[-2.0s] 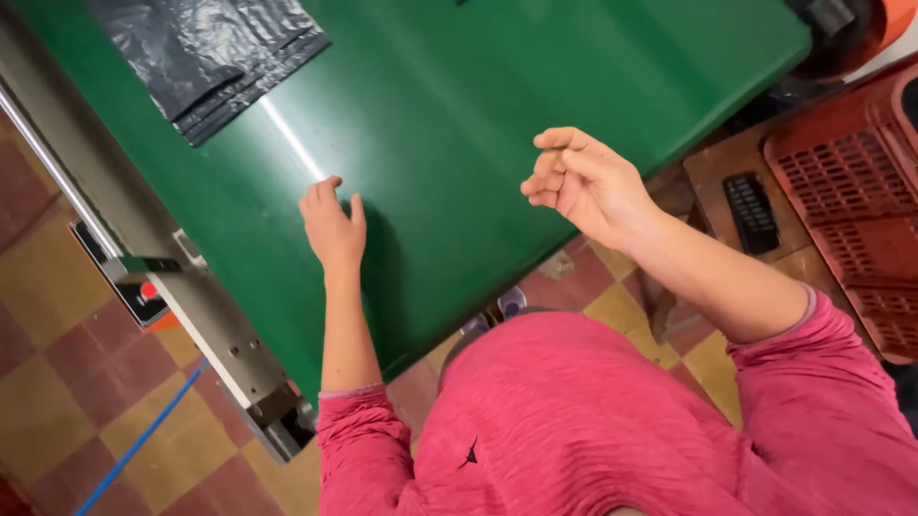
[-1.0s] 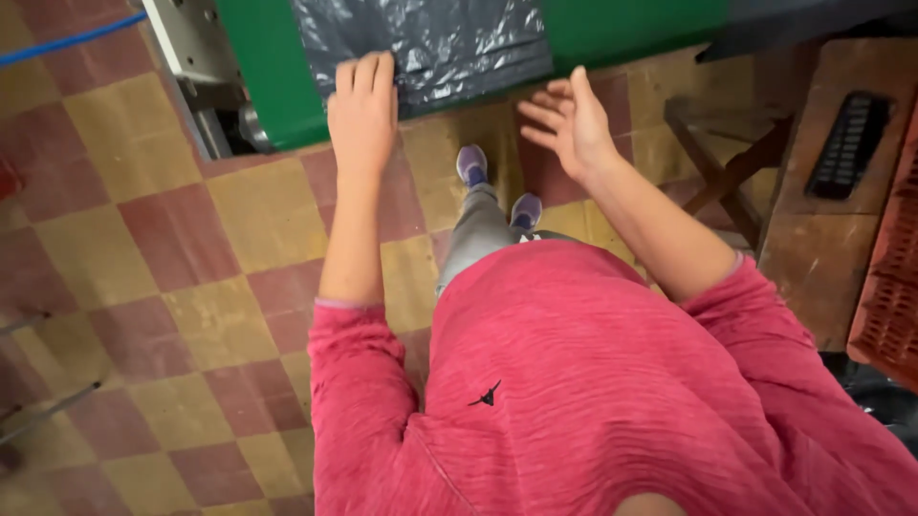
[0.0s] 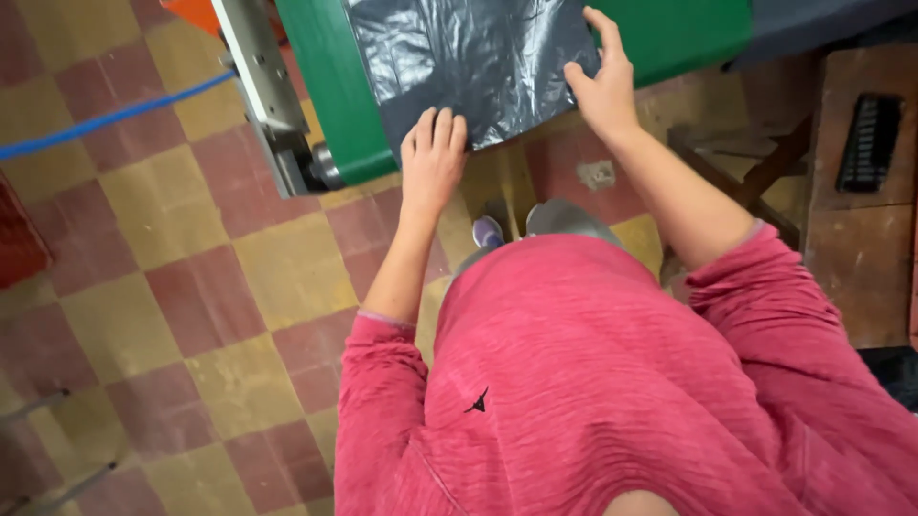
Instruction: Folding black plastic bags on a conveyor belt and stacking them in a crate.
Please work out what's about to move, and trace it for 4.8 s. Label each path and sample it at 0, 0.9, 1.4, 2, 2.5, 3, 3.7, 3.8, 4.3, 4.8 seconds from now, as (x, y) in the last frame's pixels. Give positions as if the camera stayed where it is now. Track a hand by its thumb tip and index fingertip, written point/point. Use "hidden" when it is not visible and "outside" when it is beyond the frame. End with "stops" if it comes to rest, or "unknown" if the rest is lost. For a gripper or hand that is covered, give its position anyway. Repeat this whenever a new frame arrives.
black plastic bag: (473, 64) outside outside outside (536, 19) (511, 68) (481, 97) stops
black plastic bag: (825, 22) (825, 22) (825, 22) (825, 22) (825, 22) (825, 22) (724, 8) (721, 25) outside outside
left hand: (464, 149)/(459, 118) outside outside (442, 59)/(415, 16) outside/(491, 21) (521, 49)/(481, 40) (762, 143)/(798, 119) (773, 130)/(804, 104) outside outside
right hand: (571, 63)/(587, 10) outside outside outside (553, 82)/(545, 60) (678, 147)/(669, 143) (840, 163)/(862, 117) (899, 108)/outside outside unknown

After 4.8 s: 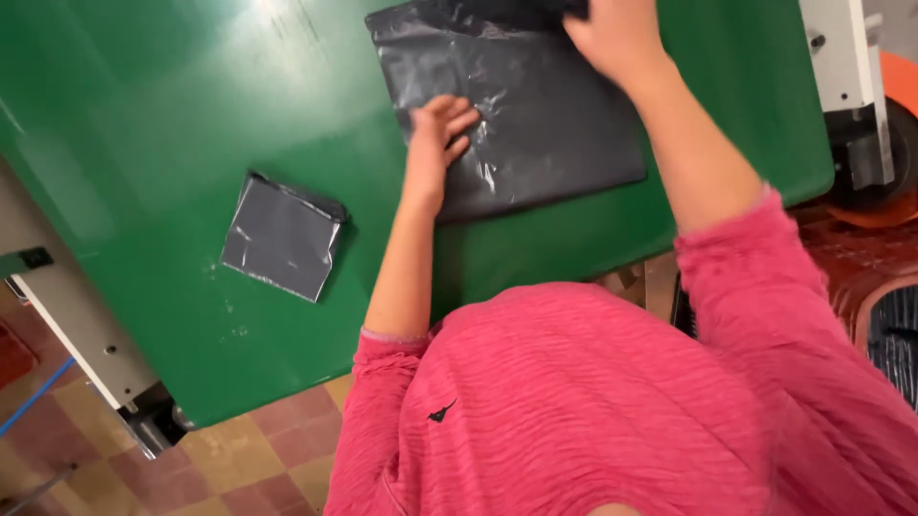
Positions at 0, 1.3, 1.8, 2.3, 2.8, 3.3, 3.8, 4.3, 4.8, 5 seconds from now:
black plastic bag: (284, 236) (284, 236) (284, 236) (355, 259) (392, 262) hidden hidden hidden hidden hidden
black plastic bag: (514, 107) (567, 191) (463, 273) (316, 251) (426, 333) (695, 373) (734, 409) stops
black plastic bag: hidden hidden hidden hidden hidden hidden (145, 200) (371, 271) (392, 320) (394, 330)
left hand: (428, 112)/(447, 94) (527, 149)/(511, 158) (452, 238)/(433, 227) (333, 199)/(303, 188) (383, 287)/(366, 270) (418, 324)/(413, 312) (401, 337)/(390, 329) (359, 282)/(357, 261) (407, 353)/(407, 351) (405, 355)/(408, 346)

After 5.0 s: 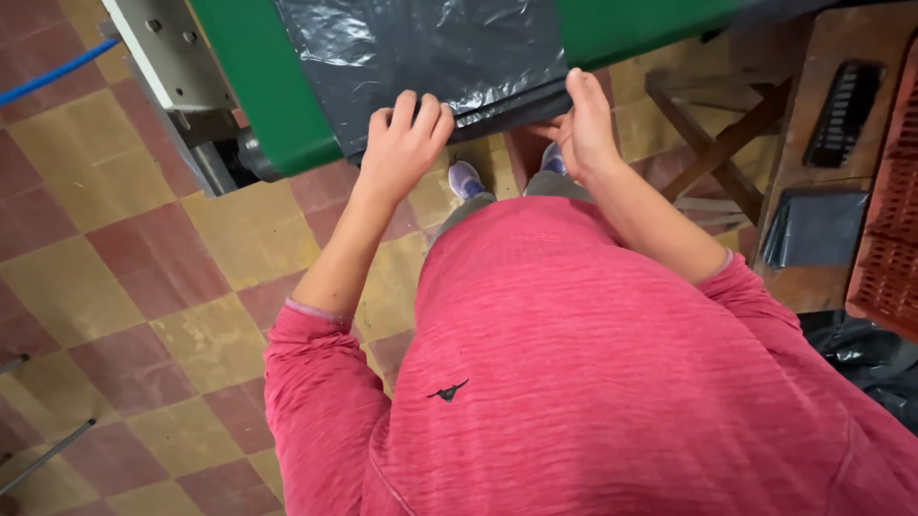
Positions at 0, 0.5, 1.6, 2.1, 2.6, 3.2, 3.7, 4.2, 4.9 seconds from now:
black plastic bag: (427, 60) (421, 34) outside outside outside outside (358, 20) stops
black plastic bag: (796, 9) (796, 9) (796, 9) (796, 9) (796, 9) (796, 9) (796, 9) outside outside
left hand: (435, 125)/(439, 108) (436, 149)/(439, 130) outside outside (360, 27)/(350, 26) outside (590, 93)/(634, 39) (697, 7)/outside outside
right hand: (579, 71)/(559, 76) (540, 78)/(559, 21) outside outside (393, 43)/outside outside (697, 39)/(659, 34) outside outside

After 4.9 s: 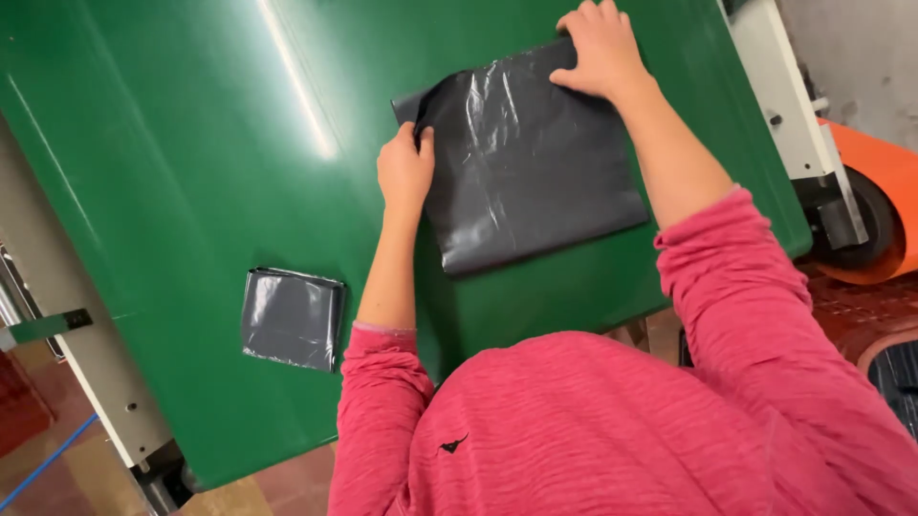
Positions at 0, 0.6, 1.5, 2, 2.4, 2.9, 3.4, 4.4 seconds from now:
black plastic bag: (293, 318) (293, 318) (293, 318) (293, 318) (293, 318) (348, 244) (496, 390) hidden
black plastic bag: (528, 158) (528, 188) (556, 211) (566, 228) (348, 319) (366, 305) (550, 487) outside
left hand: (429, 131)/(415, 136) (399, 184)/(447, 173) (512, 179)/(520, 209) (525, 233)/(508, 230) (312, 321)/(284, 325) (340, 290)/(306, 273) (527, 498)/(520, 493) outside
right hand: (556, 68)/(568, 20) (612, 204)/(603, 197) (579, 253)/(575, 250) (584, 252)/(589, 239) (384, 320)/(385, 290) (379, 312)/(389, 266) (559, 443)/(571, 428) (726, 496)/(742, 498)

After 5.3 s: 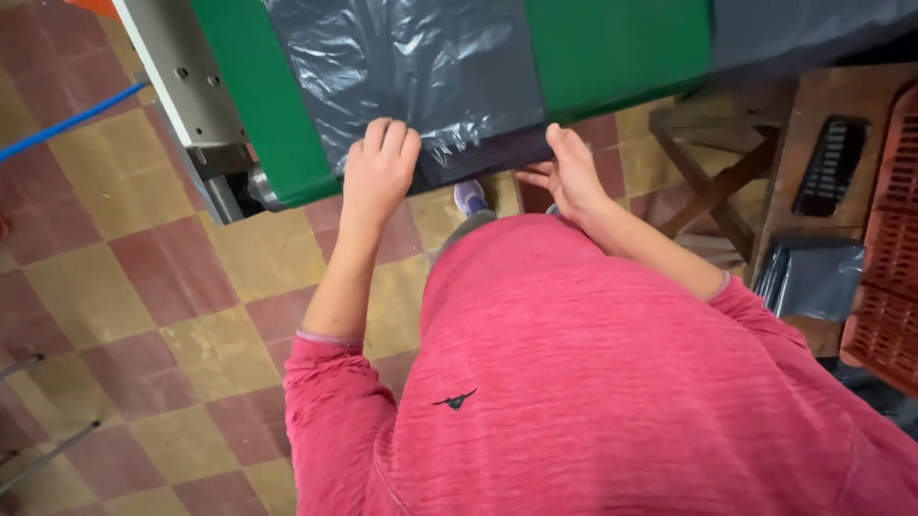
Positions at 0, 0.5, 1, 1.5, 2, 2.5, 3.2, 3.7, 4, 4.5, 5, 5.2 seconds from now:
black plastic bag: (409, 79) (421, 52) outside outside outside outside outside (414, 18) stops
black plastic bag: (810, 32) (810, 32) (810, 32) (810, 32) (810, 32) (810, 32) (810, 32) (810, 32) outside outside outside outside
left hand: (408, 150)/(411, 133) (435, 166)/(434, 153) outside outside outside outside outside (571, 37)/outside (704, 62)/(742, 41) outside outside outside
right hand: (555, 125)/(543, 132) (539, 116)/(563, 74) outside outside outside outside outside (681, 71)/(646, 71) (779, 81)/(754, 59) outside outside outside

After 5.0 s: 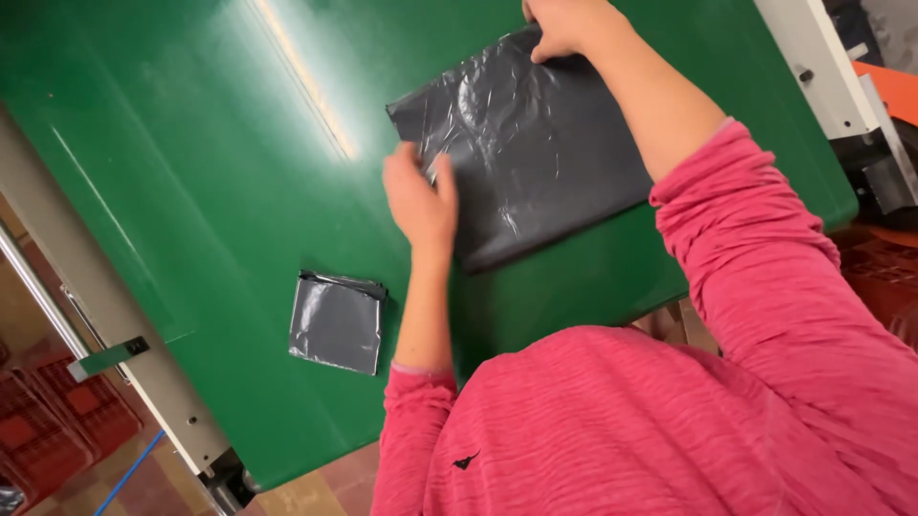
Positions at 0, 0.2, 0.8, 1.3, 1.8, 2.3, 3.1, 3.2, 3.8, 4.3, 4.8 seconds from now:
black plastic bag: (339, 322) (339, 322) (339, 322) (339, 322) (339, 322) (339, 322) (434, 317) (516, 321) hidden hidden hidden
black plastic bag: (524, 143) (508, 157) (537, 223) (586, 239) (576, 279) (325, 413) (496, 447) (590, 480) (746, 422) (787, 501) (787, 501)
left hand: (452, 159)/(426, 147) (449, 176)/(469, 157) (490, 265)/(462, 234) (539, 210)/(543, 237) (552, 236)/(535, 227) (328, 351)/(298, 348) (471, 399)/(457, 389) (531, 446)/(518, 434) (568, 490)/(566, 477) (521, 487)/(513, 476) (393, 461)/(381, 454)
right hand: (538, 61)/(534, 27) (529, 74)/(525, 52) (598, 217)/(587, 206) (597, 264)/(590, 261) (605, 249)/(598, 238) (392, 344)/(390, 315) (488, 371)/(493, 335) (581, 388)/(608, 361) (763, 427)/(775, 422) (679, 441)/(697, 432) (471, 448)/(472, 431)

